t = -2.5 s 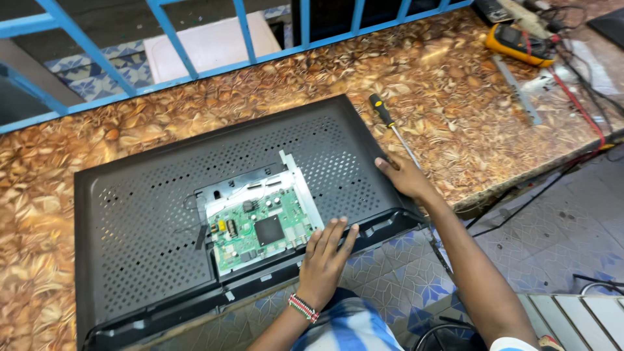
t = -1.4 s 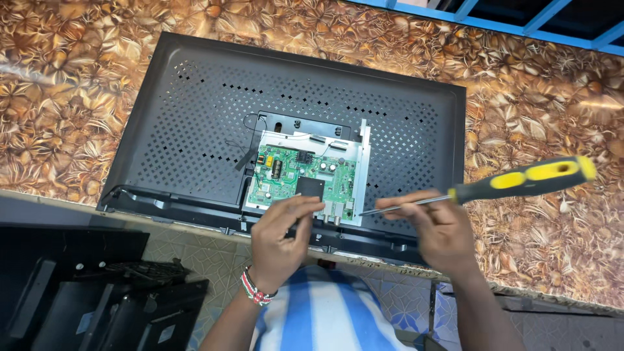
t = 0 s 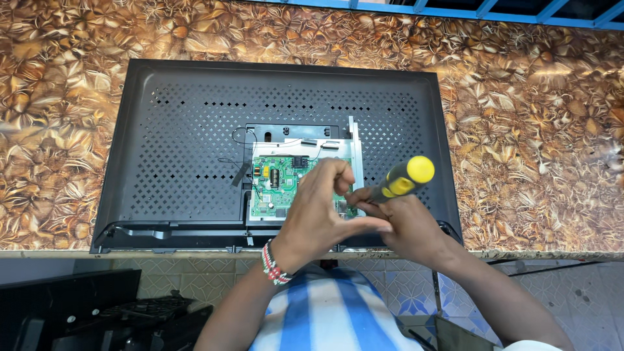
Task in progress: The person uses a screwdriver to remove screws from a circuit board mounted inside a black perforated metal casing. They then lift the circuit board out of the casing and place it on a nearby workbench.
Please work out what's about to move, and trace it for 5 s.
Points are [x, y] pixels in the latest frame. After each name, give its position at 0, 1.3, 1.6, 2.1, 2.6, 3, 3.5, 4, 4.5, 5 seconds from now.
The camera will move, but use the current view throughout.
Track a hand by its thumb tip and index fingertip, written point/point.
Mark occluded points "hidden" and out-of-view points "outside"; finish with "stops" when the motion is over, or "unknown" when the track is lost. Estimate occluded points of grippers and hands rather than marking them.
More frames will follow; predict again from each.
black and yellow screwdriver: [388, 190] [408, 188] [394, 189] [381, 186] [450, 166] [377, 164] [359, 172] [448, 131] [411, 108] [385, 109]
left hand: [387, 232]/[350, 186] [379, 222]/[375, 166] [428, 205]/[389, 175] [404, 205]/[371, 190] [375, 226]/[370, 207] [315, 214]/[331, 219] [347, 223]/[340, 198] [347, 227]/[339, 199] [344, 229]/[346, 199] [344, 230]/[345, 200]
right hand: [374, 219]/[348, 206] [373, 203]/[363, 199] [373, 220]/[360, 212] [378, 211]/[385, 222] [402, 194]/[387, 193] [359, 192]/[367, 183] [354, 203]/[358, 193] [439, 148]/[411, 161] [383, 120]/[372, 131] [355, 121]/[343, 130]

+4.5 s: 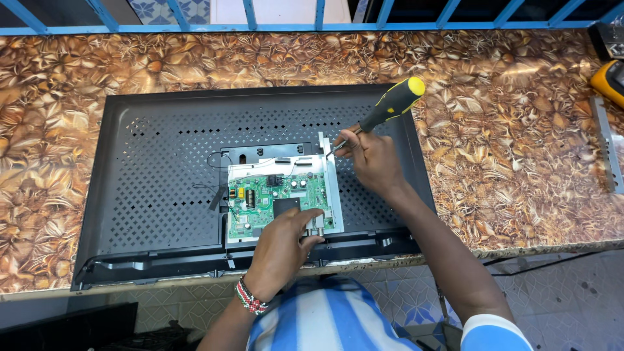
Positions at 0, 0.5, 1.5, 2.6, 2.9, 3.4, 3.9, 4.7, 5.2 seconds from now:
black and yellow screwdriver: [373, 119] [345, 122] [297, 118] [405, 111] [398, 132] [389, 166] [408, 159] [418, 163] [424, 162]
left hand: [321, 241]/[321, 212] [322, 242]/[320, 213] [319, 242]/[318, 211] [318, 241]/[321, 210] [322, 241]/[316, 214] [200, 240]/[208, 231] [218, 231]/[230, 232] [233, 246]/[228, 244] [233, 245]/[226, 235]
right hand: [345, 133]/[338, 144] [317, 136]/[310, 146] [281, 140]/[300, 149] [384, 127]/[372, 150] [366, 144]/[356, 154] [357, 177]/[352, 183] [376, 159]/[372, 177] [391, 160]/[383, 172] [398, 161]/[390, 172]

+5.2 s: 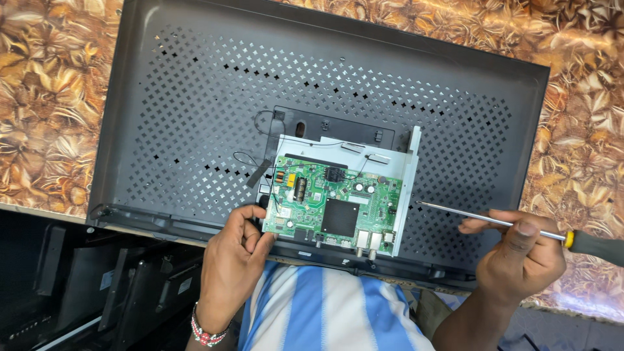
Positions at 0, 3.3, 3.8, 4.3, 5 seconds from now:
black and yellow screwdriver: [568, 239] [619, 283] [504, 216] [552, 199] [508, 144]
left hand: [269, 234]/[262, 218] [386, 269]/[395, 281] unknown
right hand: [529, 222]/[498, 217] [508, 267]/[517, 261] [497, 224]/[484, 242] [503, 188]/[489, 180] [465, 166]/[469, 183]

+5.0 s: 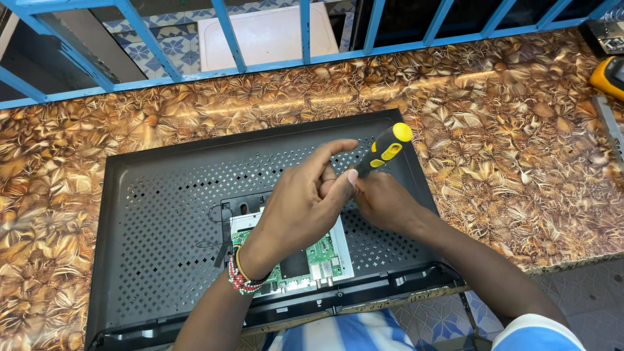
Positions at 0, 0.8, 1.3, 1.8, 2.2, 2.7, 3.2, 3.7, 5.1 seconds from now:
black and yellow screwdriver: [369, 164] [347, 165] [344, 158] [353, 163] [321, 172] [343, 166] [352, 164] [354, 165] [404, 129]
left hand: [352, 174]/[357, 146] [349, 180]/[342, 160] [347, 175]/[343, 154] [358, 175]/[348, 159] [347, 198]/[320, 194] [344, 185]/[333, 175] [341, 184]/[335, 177] [306, 178]/[310, 194] [309, 190]/[312, 215]
right hand: [353, 188]/[363, 198] [340, 187]/[353, 195] [336, 179]/[356, 196] [374, 168]/[353, 136] [321, 166]/[323, 140] [343, 193]/[336, 185] [334, 180]/[355, 200] [329, 184]/[327, 182] [365, 165]/[351, 162]

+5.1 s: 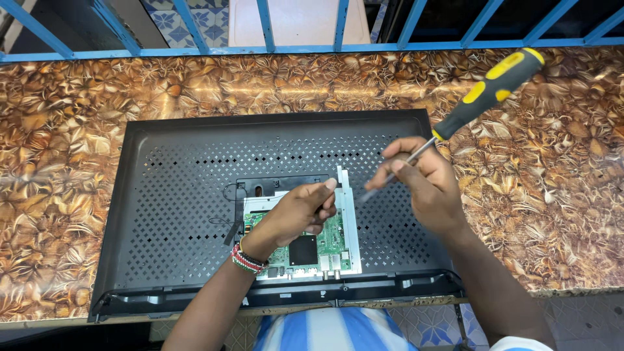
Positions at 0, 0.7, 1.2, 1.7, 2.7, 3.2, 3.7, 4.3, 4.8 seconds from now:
black and yellow screwdriver: [442, 132] [355, 177] [551, 169] [500, 175] [346, 195] [334, 200] [311, 185] [297, 178] [302, 178]
long silver metal bracket: [350, 218] [357, 215] [521, 198] [520, 195] [519, 188] stops
left hand: [331, 181]/[330, 207] [324, 202]/[327, 205] [252, 260]/[239, 243] [252, 269]/[240, 250] [317, 211]/[332, 177] [334, 211]/[309, 192] [335, 192]/[299, 182] [303, 200]/[299, 210] [325, 198]/[303, 184]
right hand: [395, 163]/[379, 158] [358, 206]/[368, 214] [529, 185]/[534, 205] unknown

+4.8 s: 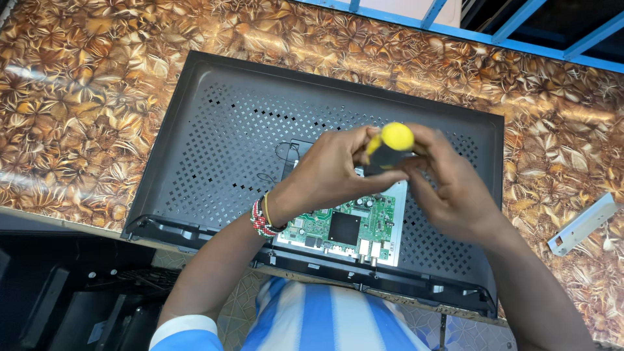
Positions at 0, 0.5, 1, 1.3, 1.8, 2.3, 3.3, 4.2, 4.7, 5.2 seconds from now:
black and yellow screwdriver: [382, 156] [381, 162] [382, 168] [395, 174] [404, 175] [472, 172] [459, 197] stops
left hand: [403, 183]/[380, 163] [404, 200]/[383, 167] [396, 190]/[383, 181] [387, 189]/[384, 181] [390, 183]/[399, 175] [339, 193]/[344, 205] [277, 239]/[277, 220] [281, 232]/[281, 224] [276, 235]/[278, 232] [273, 240]/[274, 226]
right hand: [402, 174]/[392, 132] [370, 192]/[392, 204] [376, 187]/[385, 202] [373, 190]/[366, 200] [378, 187]/[381, 205] [405, 185]/[388, 185] [456, 222]/[462, 213] [389, 263]/[392, 239] [406, 261]/[398, 240] [412, 266]/[395, 238]

